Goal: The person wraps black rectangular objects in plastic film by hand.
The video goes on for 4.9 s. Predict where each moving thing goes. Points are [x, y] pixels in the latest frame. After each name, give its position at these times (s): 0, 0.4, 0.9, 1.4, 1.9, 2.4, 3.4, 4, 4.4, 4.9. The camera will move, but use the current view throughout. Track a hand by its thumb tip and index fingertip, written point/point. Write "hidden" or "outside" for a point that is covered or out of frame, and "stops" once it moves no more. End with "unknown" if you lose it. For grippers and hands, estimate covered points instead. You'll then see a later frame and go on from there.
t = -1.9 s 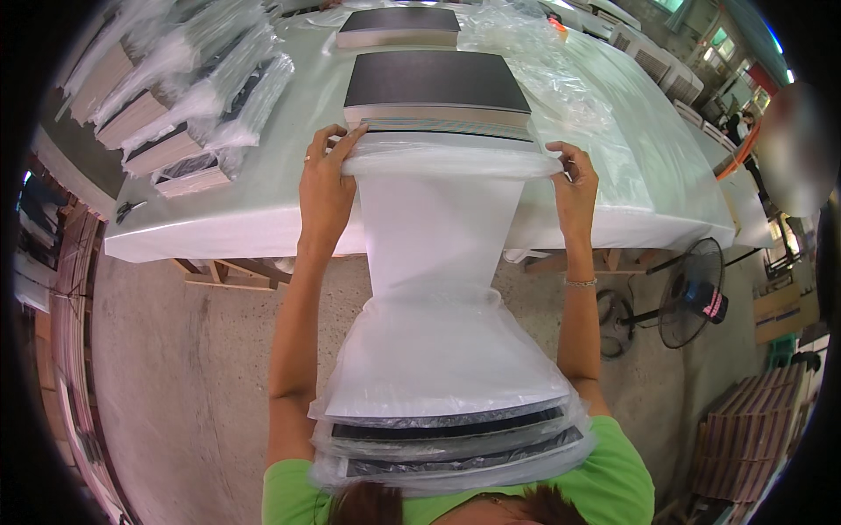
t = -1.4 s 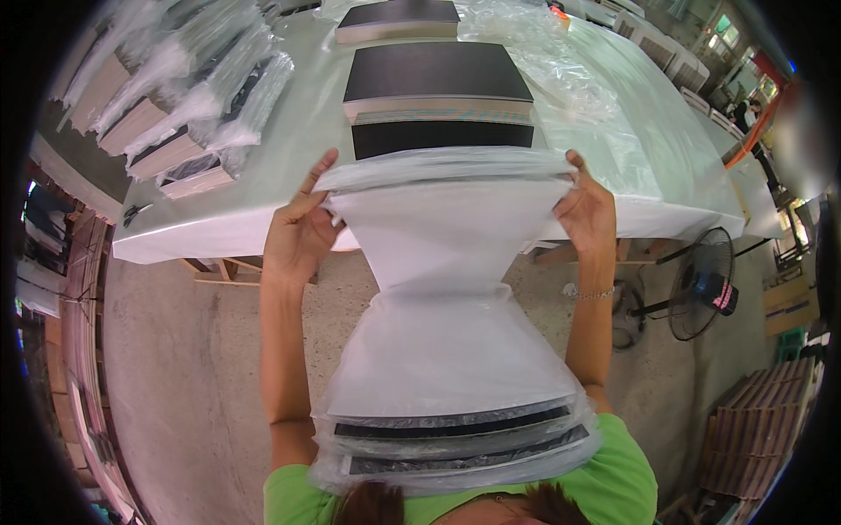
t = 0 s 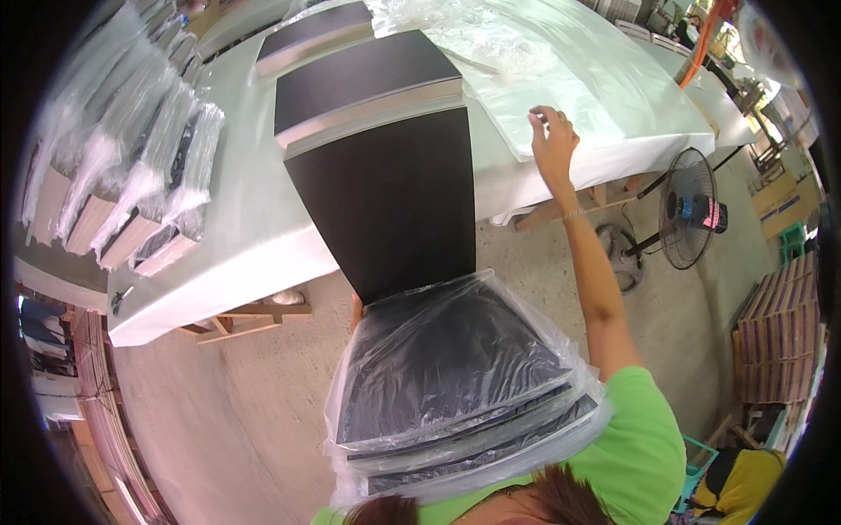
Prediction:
bunch of clear plastic bags: [545, 105] [541, 107] [535, 108] [523, 103] [514, 80] [496, 239] [447, 230] [390, 274] [409, 274] [540, 221]
left hand: [357, 305]/[361, 300] [353, 308]/[359, 303] [343, 316]/[349, 311] [346, 325]/[352, 319] [318, 251]/[308, 231] [413, 278]/[416, 264] [376, 252]/[386, 257] [410, 253]/[416, 254] [394, 246]/[405, 252] [285, 239]/[298, 234]
right hand: [529, 124]/[534, 118] [540, 107]/[546, 113] [525, 116]/[532, 116] [516, 109]/[527, 102] [552, 72]/[553, 59] [551, 98]/[546, 97] [552, 145]/[556, 139] [403, 279]/[402, 233] [414, 252]/[416, 240] [621, 224]/[624, 210]

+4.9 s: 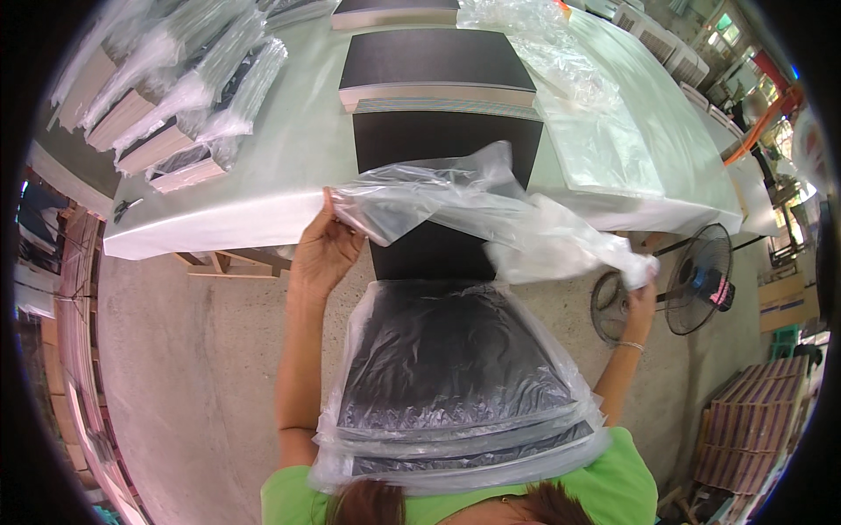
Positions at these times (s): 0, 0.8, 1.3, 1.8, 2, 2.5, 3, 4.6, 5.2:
black and white rectangular panel: [442, 190] [442, 190] [442, 190] [442, 190] [442, 190] [442, 190] [442, 190] [446, 352] [452, 356]
clear plastic bag: [427, 197] [445, 274] [451, 244] [480, 292] [530, 286] [477, 256] [457, 191] [448, 360] [457, 365]
bunch of clear plastic bags: [565, 249] [509, 279] [514, 297] [511, 351] [557, 344] [548, 343] [550, 297] [537, 301] [541, 222]
left hand: [327, 194]/[341, 193] [477, 235]/[472, 231] [408, 191]/[412, 198] [420, 192]/[438, 216] [430, 255]/[456, 261] [357, 236]/[391, 240] [360, 193]/[354, 180] [372, 288]/[375, 287] [540, 255]/[527, 245]
right hand: [638, 274]/[643, 262] [489, 251]/[493, 218] [523, 238]/[525, 229] [576, 309]/[541, 301] [629, 252]/[598, 234] [609, 308]/[572, 281] [566, 211]/[574, 177] [519, 281]/[518, 283] [646, 205]/[539, 131]

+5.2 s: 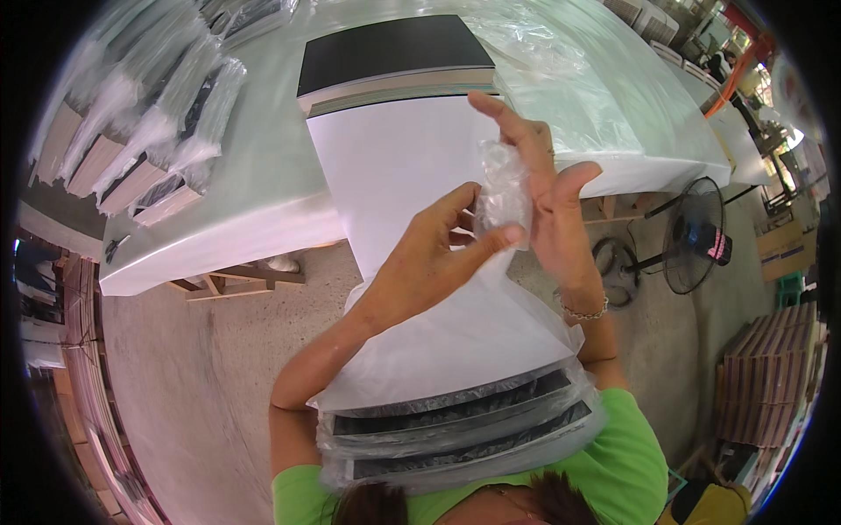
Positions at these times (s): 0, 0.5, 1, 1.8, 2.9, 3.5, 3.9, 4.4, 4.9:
black and white rectangular panel: [407, 177] [407, 177] [407, 177] [407, 177] [407, 177] [407, 177] [407, 177] [407, 177] [409, 195]
clear plastic bag: hidden hidden hidden [453, 249] [481, 276] [400, 276] [465, 263] [426, 173] [403, 135]
bunch of clear plastic bags: [502, 197] [467, 216] [462, 227] [550, 250] [545, 317] [536, 308] [567, 289] [510, 245] [498, 227]
left hand: [508, 232]/[496, 224] [460, 190]/[468, 202] [435, 189]/[449, 205] [431, 224]/[425, 229] [406, 228]/[434, 243] [263, 223]/[297, 197] [341, 303]/[370, 273] [335, 200]/[329, 171] [292, 185]/[304, 128]
right hand: [608, 162]/[486, 104] [583, 195]/[469, 128] [484, 191]/[478, 173] [551, 198]/[570, 201] [585, 248]/[540, 260] [536, 299]/[493, 303] [603, 232]/[555, 196] [543, 170]/[546, 159] [534, 134]/[509, 92]

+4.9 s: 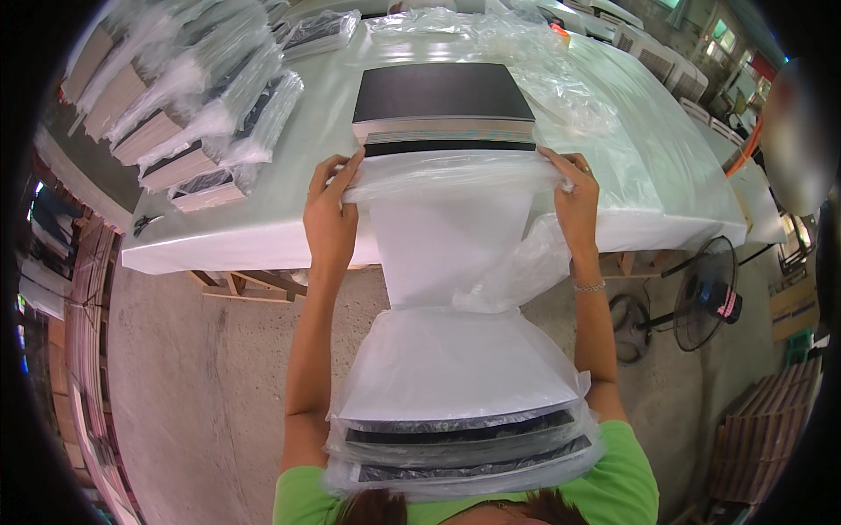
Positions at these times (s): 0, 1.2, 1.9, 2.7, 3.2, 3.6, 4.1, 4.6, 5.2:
black and white rectangular panel: [449, 230] [459, 361] stops
clear plastic bag: [449, 175] [451, 376] [461, 372] stops
clear plastic bag: hidden hidden hidden [502, 237] [489, 232] [491, 299] [476, 276] [489, 271] [505, 309]
bunch of clear plastic bags: [523, 269] [552, 310] [512, 232] [542, 226] [629, 297] [534, 270] [535, 282] [573, 260] [610, 274]
left hand: [342, 203]/[362, 154] [379, 298]/[380, 295] [494, 240]/[483, 245] [449, 210]/[462, 216] [412, 218]/[420, 223] [487, 266]/[482, 264] [420, 219]/[417, 233] [429, 223]/[437, 231] [434, 230]/[457, 255]
right hand: [564, 187]/[545, 147] [598, 260]/[591, 267] [596, 199]/[536, 138] [567, 217]/[566, 197] [708, 282]/[704, 278] [517, 261]/[516, 242] [523, 253]/[519, 246] [541, 250]/[540, 247] [589, 293]/[557, 286]

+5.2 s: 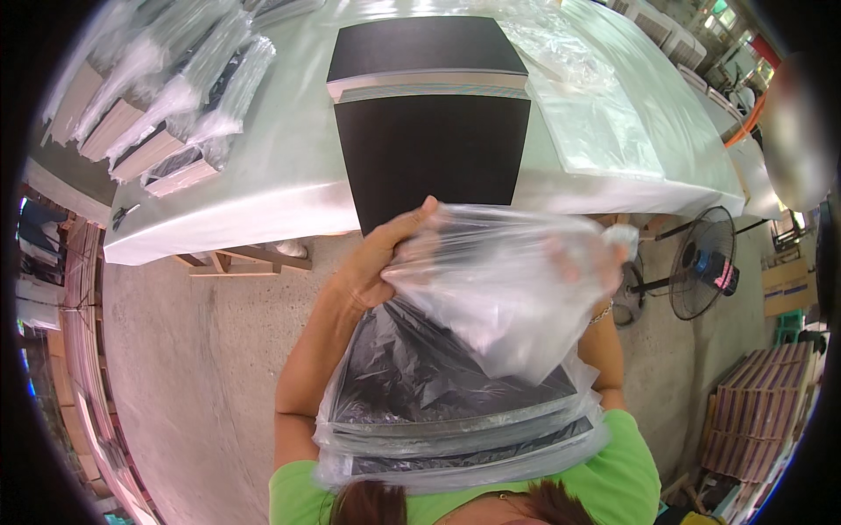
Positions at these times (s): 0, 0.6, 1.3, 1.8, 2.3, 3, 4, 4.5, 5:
black and white rectangular panel: [432, 173] [432, 173] [432, 173] [436, 192] [432, 241] [447, 342] stops
clear plastic bag: [499, 282] [431, 230] [435, 169] [434, 144] [429, 226] [440, 341] [448, 352] stops
bunch of clear plastic bags: [615, 244] [480, 385] [471, 287] [479, 241] [483, 288] [541, 274] [487, 211] [497, 230] [485, 237]
left hand: [415, 195]/[443, 223] [309, 180]/[332, 154] [331, 168]/[331, 151] [304, 178]/[327, 124] [301, 229]/[321, 189] [366, 272]/[366, 265] [461, 202]/[466, 217] [473, 223]/[468, 233] [481, 227]/[470, 228]
right hand: [592, 264]/[557, 255] [574, 276]/[541, 272] [545, 174]/[561, 144] [557, 148]/[544, 101] [572, 196]/[556, 173] [568, 233]/[561, 237] [549, 221]/[487, 116] [552, 226]/[482, 141] [494, 229]/[491, 205]

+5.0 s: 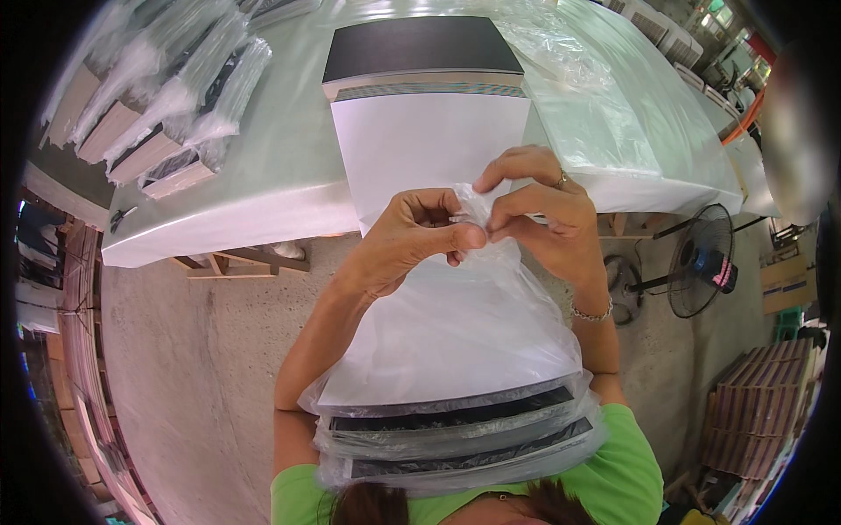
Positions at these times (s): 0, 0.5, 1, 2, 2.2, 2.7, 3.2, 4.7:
black and white rectangular panel: [428, 164] [428, 164] [428, 164] [424, 193] [428, 198] [435, 256] [440, 339] [491, 374]
bunch of clear plastic bags: [484, 236] [448, 228] [413, 244] [424, 120] [427, 131] [440, 268] [443, 348] [493, 381]
left hand: [479, 226]/[469, 227] [436, 170]/[445, 184] [309, 186]/[338, 164] [314, 149]/[337, 96] [308, 170]/[327, 118] [345, 265]/[360, 245] [353, 268]/[353, 260] [245, 304]/[243, 233]
right hand: [492, 228]/[489, 204] [495, 218]/[488, 201] [544, 279]/[526, 241] [551, 131]/[544, 98] [555, 131]/[546, 99] [534, 233]/[523, 214] [486, 260]/[484, 255] [512, 347]/[513, 347]

